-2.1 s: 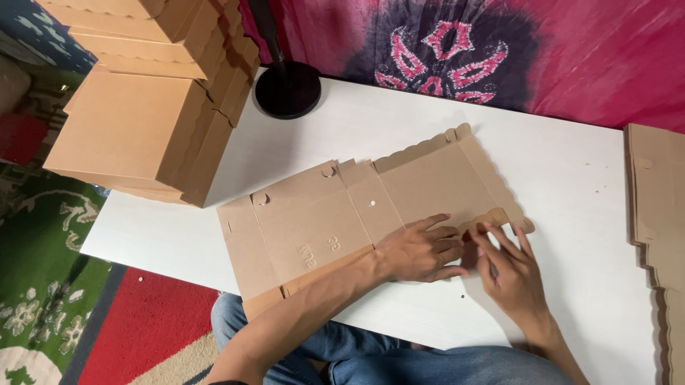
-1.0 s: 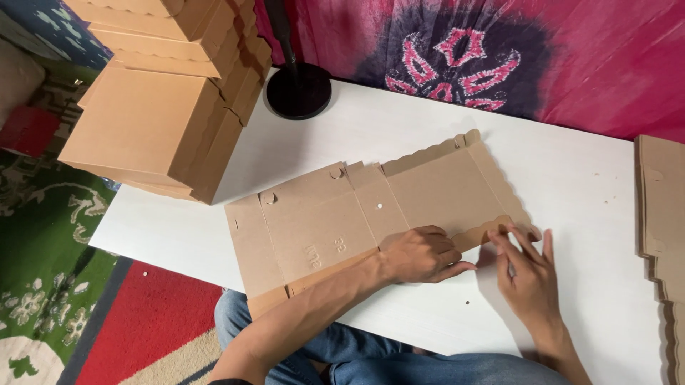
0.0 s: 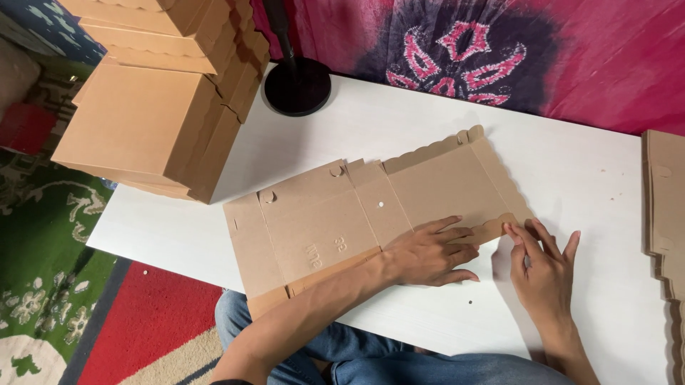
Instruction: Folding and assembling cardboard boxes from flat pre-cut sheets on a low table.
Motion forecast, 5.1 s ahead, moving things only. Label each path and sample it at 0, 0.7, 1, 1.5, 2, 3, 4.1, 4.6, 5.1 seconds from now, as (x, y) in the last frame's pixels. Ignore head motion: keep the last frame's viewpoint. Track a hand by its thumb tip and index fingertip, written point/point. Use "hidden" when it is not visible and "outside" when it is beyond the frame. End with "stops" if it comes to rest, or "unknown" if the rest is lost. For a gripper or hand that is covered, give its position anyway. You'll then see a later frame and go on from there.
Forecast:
left hand: (471, 283)/(470, 252) (471, 272)/(454, 258) (470, 266)/(462, 251) (472, 264)/(470, 241) (472, 271)/(459, 258) (469, 265)/(445, 261) (465, 254)/(458, 243) (448, 255)/(472, 226) (455, 253)/(468, 221)
right hand: (521, 246)/(511, 230) (517, 245)/(511, 223) (512, 236)/(507, 221) (489, 251)/(482, 233) (494, 250)/(487, 231) (510, 238)/(506, 224) (501, 252)/(495, 231) (517, 247)/(508, 230) (504, 243)/(501, 232)

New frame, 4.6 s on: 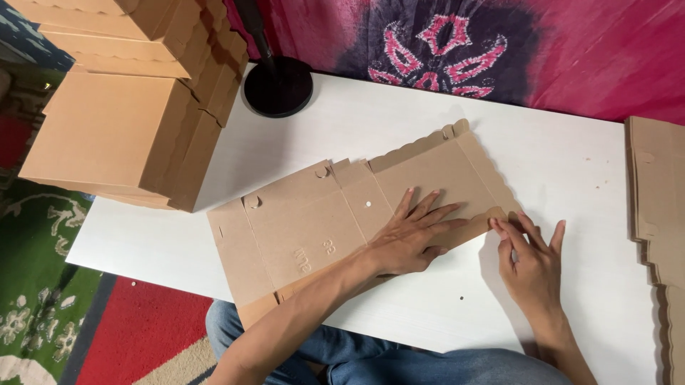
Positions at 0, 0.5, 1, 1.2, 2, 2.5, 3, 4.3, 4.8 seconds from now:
left hand: (439, 252)/(462, 222) (446, 250)/(458, 217) (446, 246)/(459, 221) (445, 243)/(459, 220) (463, 258)/(470, 229) (458, 261)/(442, 252) (465, 270)/(459, 241) (458, 269)/(441, 257) (458, 273)/(448, 252)
right hand: (507, 242)/(498, 224) (494, 237)/(491, 227) (499, 232)/(495, 218) (467, 254)/(457, 238) (499, 230)/(495, 216) (481, 241)/(474, 226) (480, 244)/(472, 230) (496, 243)/(488, 222) (496, 244)/(485, 223)

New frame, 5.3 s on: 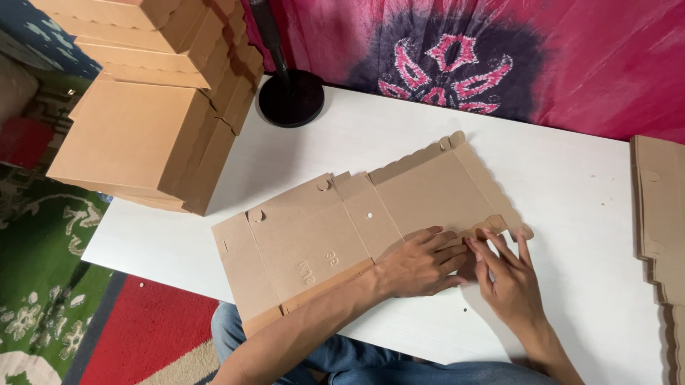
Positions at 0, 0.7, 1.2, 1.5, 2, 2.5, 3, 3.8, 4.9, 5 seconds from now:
left hand: (464, 284)/(465, 253) (466, 286)/(451, 264) (466, 273)/(450, 262) (466, 282)/(454, 261) (470, 281)/(450, 267) (463, 274)/(449, 266) (466, 273)/(460, 259) (472, 286)/(465, 256) (457, 255)/(462, 224) (452, 259)/(464, 223)
right hand: (481, 262)/(474, 241) (504, 250)/(495, 233) (501, 240)/(496, 229) (499, 256)/(487, 235) (510, 248)/(500, 234) (481, 256)/(473, 243) (484, 253)/(476, 241) (499, 245)/(492, 234) (496, 247)/(492, 236) (493, 258)/(485, 238)

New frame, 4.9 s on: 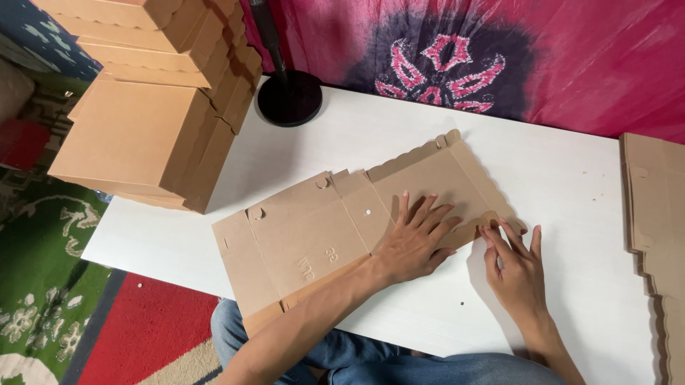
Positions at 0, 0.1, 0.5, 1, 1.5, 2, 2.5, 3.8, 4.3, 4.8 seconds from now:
left hand: (452, 250)/(457, 220) (447, 254)/(459, 219) (427, 258)/(460, 230) (435, 260)/(462, 228) (429, 260)/(464, 229) (429, 260)/(462, 229) (445, 258)/(458, 220) (448, 256)/(460, 228) (440, 256)/(463, 245) (451, 260)/(464, 247)

